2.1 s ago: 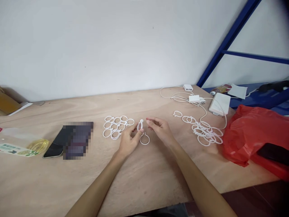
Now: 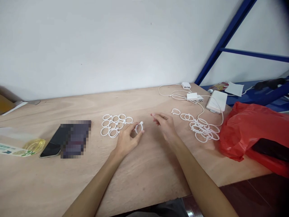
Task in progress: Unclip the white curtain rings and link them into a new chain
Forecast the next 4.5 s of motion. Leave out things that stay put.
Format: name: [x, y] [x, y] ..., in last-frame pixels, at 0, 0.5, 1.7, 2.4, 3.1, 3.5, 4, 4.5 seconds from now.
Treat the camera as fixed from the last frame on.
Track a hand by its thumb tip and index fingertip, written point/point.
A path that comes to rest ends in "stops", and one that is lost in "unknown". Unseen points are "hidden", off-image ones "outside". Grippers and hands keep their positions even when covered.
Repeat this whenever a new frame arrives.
white curtain ring: [139, 128] hidden [128, 124] [128, 124] hidden hidden hidden hidden
white curtain ring: [176, 112] [177, 112] [142, 128] [141, 129] [139, 132] [137, 131] [137, 134] [137, 134]
white curtain ring: [184, 117] [184, 117] [184, 117] [184, 117] [183, 117] [170, 120] [133, 121] [141, 128]
left hand: [143, 130]/[141, 124] [130, 127]/[130, 116] [144, 132]/[143, 124] [144, 132]/[145, 125] [141, 133]/[144, 126] [141, 132]/[143, 126] [139, 124]/[140, 119] [147, 134]/[148, 125]
right hand: [153, 114]/[152, 117] [176, 118]/[176, 113] [141, 125]/[140, 123] [141, 125]/[139, 127] [183, 121]/[180, 120] [169, 119]/[170, 121] [141, 127]/[138, 128] [142, 125]/[140, 124]

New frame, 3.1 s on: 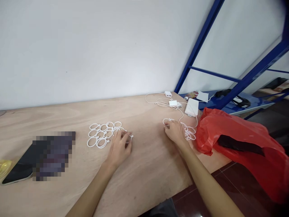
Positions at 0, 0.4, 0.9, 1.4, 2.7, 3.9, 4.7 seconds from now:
white curtain ring: [129, 139] [127, 138] [135, 148] stops
white curtain ring: [167, 122] [156, 125] [123, 128] [130, 135] [125, 139] hidden hidden
white curtain ring: [171, 122] [171, 122] [171, 122] [171, 122] [171, 122] [151, 125] [130, 134]
left hand: [130, 140]/[133, 133] [130, 139]/[132, 133] [128, 131]/[129, 127] [136, 140]/[137, 132] [129, 138]/[129, 135] [130, 139]/[132, 134] [133, 140]/[137, 143]
right hand: [167, 125]/[165, 125] [156, 124]/[157, 126] [130, 134]/[127, 135] [131, 132]/[129, 131] [132, 134]/[129, 134] [150, 126]/[147, 126] [133, 133]/[129, 129]

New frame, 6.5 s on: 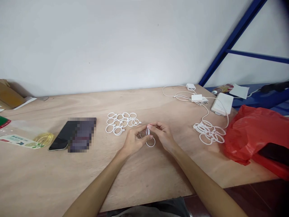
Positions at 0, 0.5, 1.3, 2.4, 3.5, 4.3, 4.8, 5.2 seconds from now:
white curtain ring: [148, 131] [143, 129] [142, 129] [142, 129] hidden hidden hidden hidden
white curtain ring: hidden hidden [179, 122] [151, 132] [142, 129] hidden hidden hidden
white curtain ring: hidden hidden hidden hidden [188, 124] [149, 123] [148, 126] [150, 130]
left hand: [153, 135]/[154, 127] [145, 131]/[143, 123] [144, 129]/[146, 125] [156, 136]/[154, 137] [144, 131]/[142, 120] [150, 128]/[153, 125] [151, 131]/[147, 121] [153, 134]/[152, 122]
right hand: [148, 126]/[147, 129] [187, 122]/[187, 117] [181, 116]/[183, 110] [153, 125]/[150, 128] [188, 126]/[186, 115] [151, 128]/[157, 116] [150, 126]/[150, 122] [150, 126]/[148, 127]

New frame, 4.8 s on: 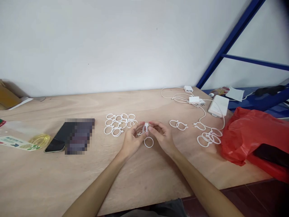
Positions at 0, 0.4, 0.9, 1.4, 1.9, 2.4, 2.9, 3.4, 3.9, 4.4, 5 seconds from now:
white curtain ring: [146, 128] [149, 131] [149, 133] [140, 130] [140, 131] hidden hidden hidden hidden hidden hidden
white curtain ring: [174, 124] [174, 124] [174, 124] [174, 123] [173, 123] [151, 127] [150, 136] [152, 133] [152, 131] [151, 131] [147, 134]
left hand: [150, 132]/[146, 122] [151, 136]/[151, 124] [152, 136]/[155, 128] [142, 134]/[144, 127] [142, 133]/[145, 126] [150, 133]/[149, 132] [143, 132]/[143, 133] [100, 123]/[93, 118] [144, 134]/[142, 124] [140, 132]/[137, 123] [149, 137]/[147, 136]
right hand: [149, 127]/[148, 123] [149, 127]/[147, 128] [149, 127]/[150, 133] [176, 122]/[177, 119] [177, 123]/[174, 120] [155, 124]/[154, 119] [149, 132]/[146, 131] [150, 128]/[148, 128] [149, 126]/[148, 125] [148, 127]/[147, 125] [149, 127]/[144, 127]

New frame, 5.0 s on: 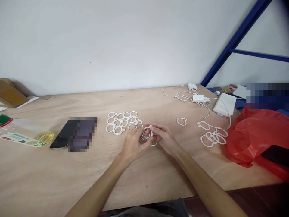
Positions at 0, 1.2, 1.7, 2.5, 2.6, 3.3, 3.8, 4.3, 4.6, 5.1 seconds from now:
white curtain ring: [148, 133] [138, 127] hidden hidden hidden hidden hidden hidden hidden hidden
white curtain ring: [182, 121] [181, 122] [142, 123] [146, 132] [146, 133] [147, 135] [142, 134] hidden hidden hidden
white curtain ring: [204, 125] [204, 125] [204, 125] [204, 125] [204, 125] [204, 125] [204, 125] [204, 125] [204, 125] [170, 119]
left hand: [150, 136]/[148, 135] [143, 133]/[139, 123] [145, 128]/[144, 121] [151, 137]/[151, 136] [151, 137]/[150, 138] [151, 139]/[151, 139] [145, 136]/[145, 124] [147, 136]/[147, 125] [147, 135]/[148, 126] [149, 139]/[150, 131]
right hand: [151, 126]/[146, 126] [178, 123]/[178, 123] [148, 130]/[148, 129] [147, 130]/[145, 130] [147, 130]/[146, 132] [148, 131]/[146, 132] [170, 118]/[170, 115] [178, 120]/[181, 117] [178, 120]/[180, 117] [173, 122]/[172, 117]

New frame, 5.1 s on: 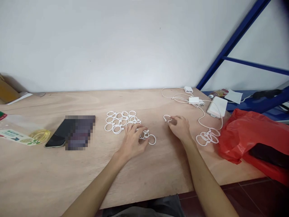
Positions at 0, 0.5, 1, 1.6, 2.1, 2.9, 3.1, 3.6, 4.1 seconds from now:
white curtain ring: [168, 119] [149, 123] [145, 133] [149, 133] [150, 135] [145, 136] [144, 136] [147, 137] hidden
white curtain ring: [201, 140] [201, 140] [201, 140] [201, 140] [201, 140] [186, 138] [183, 137] [174, 136] [150, 136]
left hand: [147, 137]/[149, 129] [149, 134]/[146, 121] [152, 138]/[146, 131] [152, 137]/[152, 134] [151, 138]/[153, 135] [149, 138]/[149, 131] [147, 139]/[149, 130] [148, 143]/[149, 131] [149, 135]/[155, 133]
right hand: [170, 122]/[169, 118] [152, 126]/[152, 126] [148, 132]/[148, 131] [149, 130]/[148, 133] [150, 132]/[150, 133] [166, 125]/[164, 127] [192, 136]/[195, 136] [176, 141]/[173, 142] [148, 142]/[145, 139]

